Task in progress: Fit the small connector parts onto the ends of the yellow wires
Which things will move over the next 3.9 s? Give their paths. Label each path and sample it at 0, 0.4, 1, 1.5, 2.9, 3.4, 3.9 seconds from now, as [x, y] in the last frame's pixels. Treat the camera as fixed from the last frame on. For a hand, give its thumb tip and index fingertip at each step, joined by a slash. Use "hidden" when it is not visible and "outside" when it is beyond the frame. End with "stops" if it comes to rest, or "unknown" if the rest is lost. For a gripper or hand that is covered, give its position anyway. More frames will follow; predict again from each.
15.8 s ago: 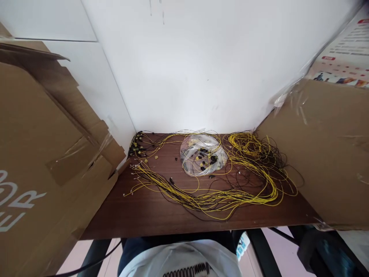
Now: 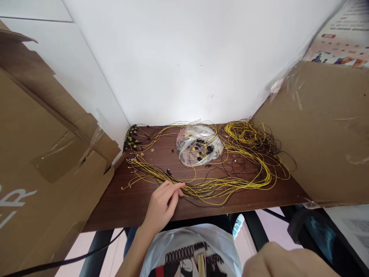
white tissue: hidden [220, 188] [198, 180] [202, 181] hidden hidden [228, 202]
left hand: [177, 193]/[186, 186] [176, 191]/[183, 179] [191, 189]/[194, 178] [184, 183]/[187, 166] unknown

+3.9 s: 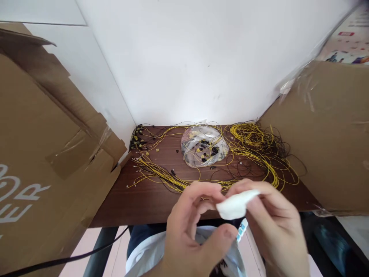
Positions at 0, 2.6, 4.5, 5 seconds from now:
right hand: [246, 199]/[235, 196] [137, 276]/[149, 255] outside outside

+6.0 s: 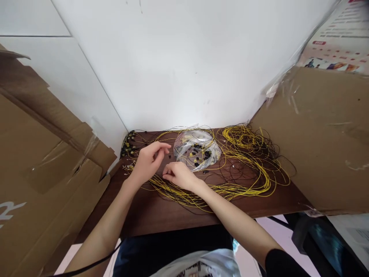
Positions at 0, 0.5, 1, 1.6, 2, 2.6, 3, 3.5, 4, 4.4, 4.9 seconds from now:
yellow wire with black connector end: [165, 176] [177, 155] [176, 155] [176, 155] [175, 154] [175, 156] stops
small connector part: hidden hidden hidden hidden [189, 152] [176, 155] stops
left hand: [164, 151]/[170, 149] [178, 160]/[179, 155] [175, 157]/[176, 154] [175, 157]/[176, 155] [174, 157]/[176, 155] [177, 159]/[177, 157] stops
right hand: [165, 176]/[165, 176] [177, 153]/[179, 155] [192, 146]/[192, 147] [192, 155]/[190, 155] [192, 152]/[190, 153] [179, 154]/[178, 152] [176, 157]/[177, 155] stops

